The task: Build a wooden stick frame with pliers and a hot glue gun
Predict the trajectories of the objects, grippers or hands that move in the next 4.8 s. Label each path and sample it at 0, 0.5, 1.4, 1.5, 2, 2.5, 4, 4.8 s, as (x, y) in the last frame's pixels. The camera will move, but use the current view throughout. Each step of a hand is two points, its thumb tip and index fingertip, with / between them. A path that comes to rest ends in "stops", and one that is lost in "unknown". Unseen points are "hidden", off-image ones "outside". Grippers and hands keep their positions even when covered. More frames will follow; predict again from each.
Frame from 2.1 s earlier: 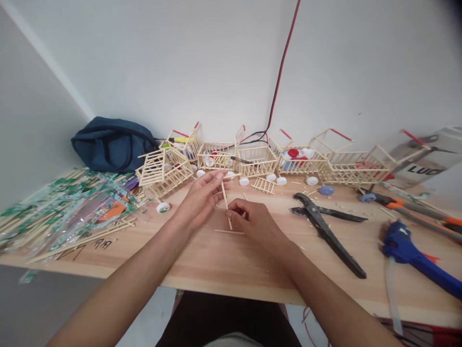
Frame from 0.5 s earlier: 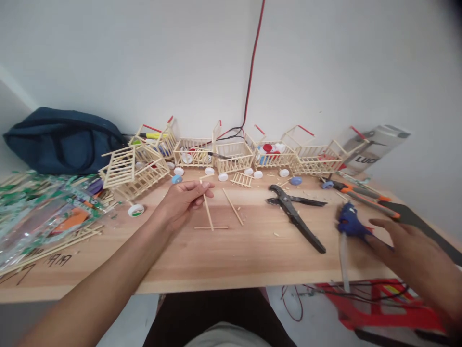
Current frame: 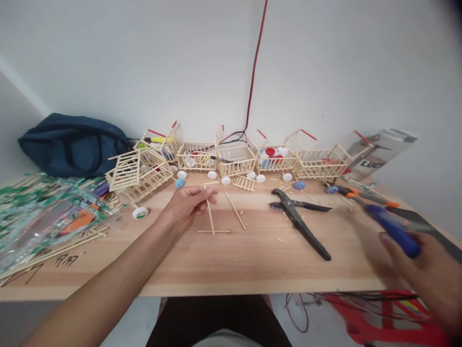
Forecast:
blue hot glue gun: (364, 221) (373, 197) (248, 203) stops

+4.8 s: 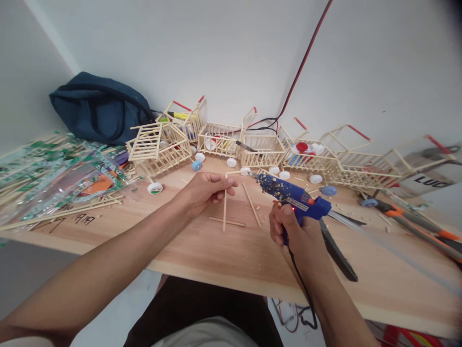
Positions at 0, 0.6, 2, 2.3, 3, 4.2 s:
L-shaped wooden stick frame: (225, 202) (229, 209) (230, 211) stops
left hand: (240, 181)/(235, 189) (242, 188)/(243, 196) (242, 192)/(245, 200) stops
right hand: (280, 203)/(281, 225) (289, 198)/(283, 219) unknown

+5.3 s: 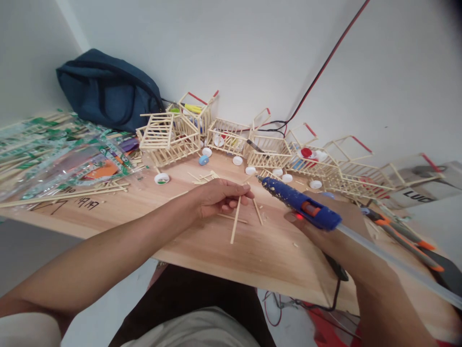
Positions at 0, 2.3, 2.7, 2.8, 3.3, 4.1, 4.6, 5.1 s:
L-shaped wooden stick frame: (238, 210) (238, 211) (238, 213) (238, 211) (238, 207) (238, 206) (236, 201) (236, 199)
straight wooden stick: (255, 204) (255, 204) (255, 204) (255, 204) (255, 204) (255, 204) (255, 200) (269, 195)
blue hot glue gun: (300, 203) (346, 190) (401, 167) (415, 183) (399, 255) (394, 262) stops
left hand: (255, 188)/(253, 198) (258, 191)/(254, 200) (256, 192)/(254, 201) (257, 190)/(254, 199) (254, 185)/(252, 193) (253, 185)/(251, 192) (253, 180)/(246, 190) (252, 176)/(245, 184)
right hand: (287, 211)/(294, 217) (326, 198)/(311, 217) (390, 175)/(350, 187) (380, 191)/(370, 196) (381, 261)/(390, 255) (394, 246)/(394, 233) (254, 197)/(256, 201) (268, 187)/(266, 194)

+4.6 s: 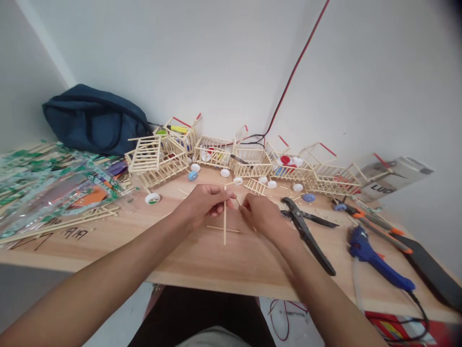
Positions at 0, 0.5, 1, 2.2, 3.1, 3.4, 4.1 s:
straight wooden stick: (245, 210) (255, 205) (250, 207) stops
right hand: (244, 207)/(246, 210) (252, 197)/(252, 204) (248, 199)/(249, 207) stops

